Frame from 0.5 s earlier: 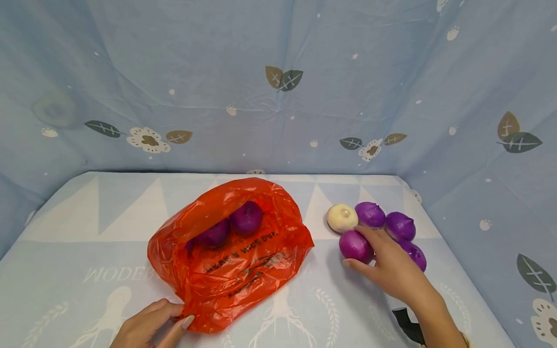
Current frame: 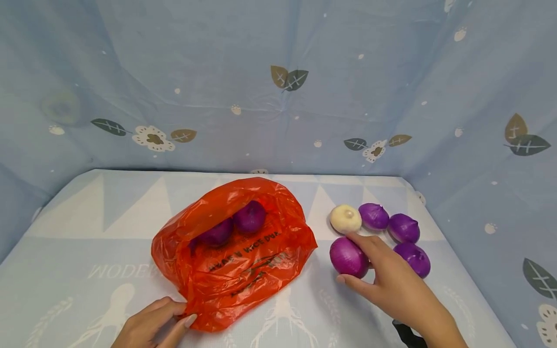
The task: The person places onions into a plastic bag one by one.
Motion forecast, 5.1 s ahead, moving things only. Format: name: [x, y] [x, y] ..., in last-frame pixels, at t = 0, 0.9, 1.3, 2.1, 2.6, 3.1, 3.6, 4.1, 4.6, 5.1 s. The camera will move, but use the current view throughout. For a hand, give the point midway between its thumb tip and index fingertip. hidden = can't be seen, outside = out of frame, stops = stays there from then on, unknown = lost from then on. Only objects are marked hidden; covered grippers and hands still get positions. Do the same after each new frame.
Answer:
reddish-purple onion: [349, 257] [299, 274] [269, 279] [223, 274] [210, 272] [207, 269] stops
right hand: [339, 258] [289, 277] [261, 281] [218, 276] [208, 273] [206, 270] [207, 266] [214, 268] [230, 270] [267, 282]

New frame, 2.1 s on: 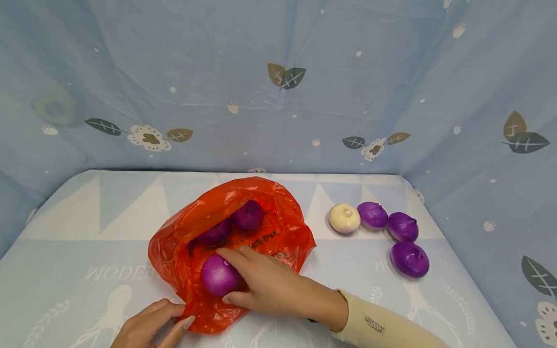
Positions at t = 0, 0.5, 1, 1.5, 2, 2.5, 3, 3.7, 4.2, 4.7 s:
reddish-purple onion: [221, 276] [207, 273] [205, 270] stops
right hand: [216, 278] [206, 274] [203, 271] [205, 267] [212, 269] [228, 271] [266, 283] [325, 241] [342, 228] [341, 224]

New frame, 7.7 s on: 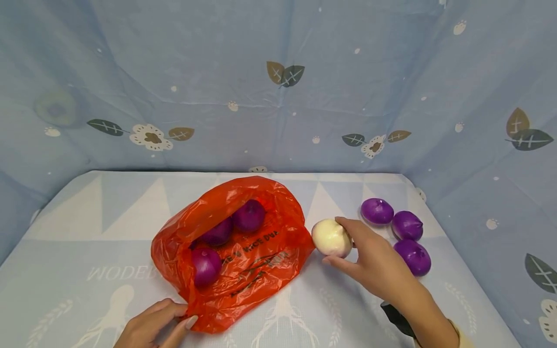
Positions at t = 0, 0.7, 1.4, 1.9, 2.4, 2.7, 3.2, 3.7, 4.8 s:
white onion: [332, 239] [298, 259] [249, 268] [246, 256] [244, 248] stops
right hand: [328, 242] [293, 264] [247, 269] [244, 258] [243, 250] [242, 247] [252, 250] [270, 268] [371, 234]

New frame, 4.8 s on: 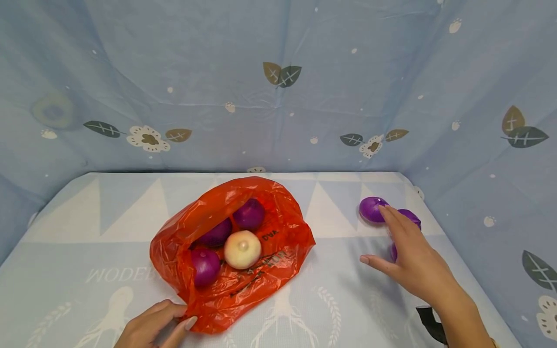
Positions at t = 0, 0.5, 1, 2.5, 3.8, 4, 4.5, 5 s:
purple onion: [395, 253] [404, 255] [407, 256] [388, 258] [276, 262] [273, 254] [268, 243] [264, 233]
right hand: [369, 233] [399, 236] [404, 242] [380, 254] [269, 263] [267, 254] [266, 243] [263, 236]

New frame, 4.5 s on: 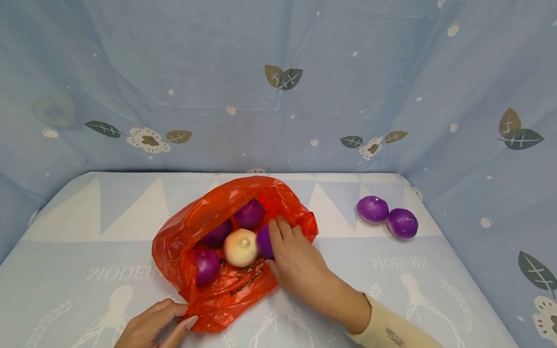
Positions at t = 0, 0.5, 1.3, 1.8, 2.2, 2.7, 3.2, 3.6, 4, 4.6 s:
purple onion: [267, 242] [264, 233] [263, 230] [263, 228] [263, 227] [263, 228] [269, 228] stops
right hand: [266, 242] [263, 235] [260, 230] [259, 227] [257, 225] [259, 229] [261, 247] [290, 260] [340, 235] [385, 213]

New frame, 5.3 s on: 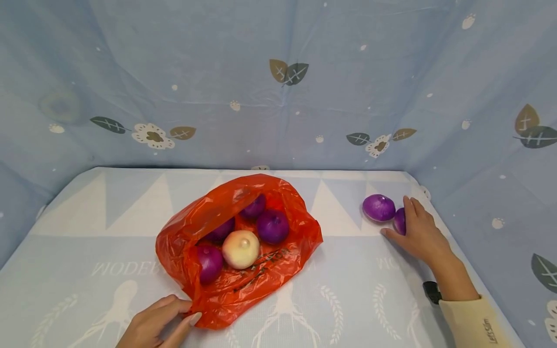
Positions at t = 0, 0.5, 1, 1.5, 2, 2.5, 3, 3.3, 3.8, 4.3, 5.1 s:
purple onion: [400, 221] [401, 221] [403, 222] [403, 225] [406, 227] [404, 230] [397, 235] [385, 240] [352, 263] [311, 287] [251, 304]
right hand: [393, 215] [396, 218] [399, 220] [401, 223] [402, 226] [398, 230] [390, 237] [378, 243] [344, 265] [305, 292] [245, 306]

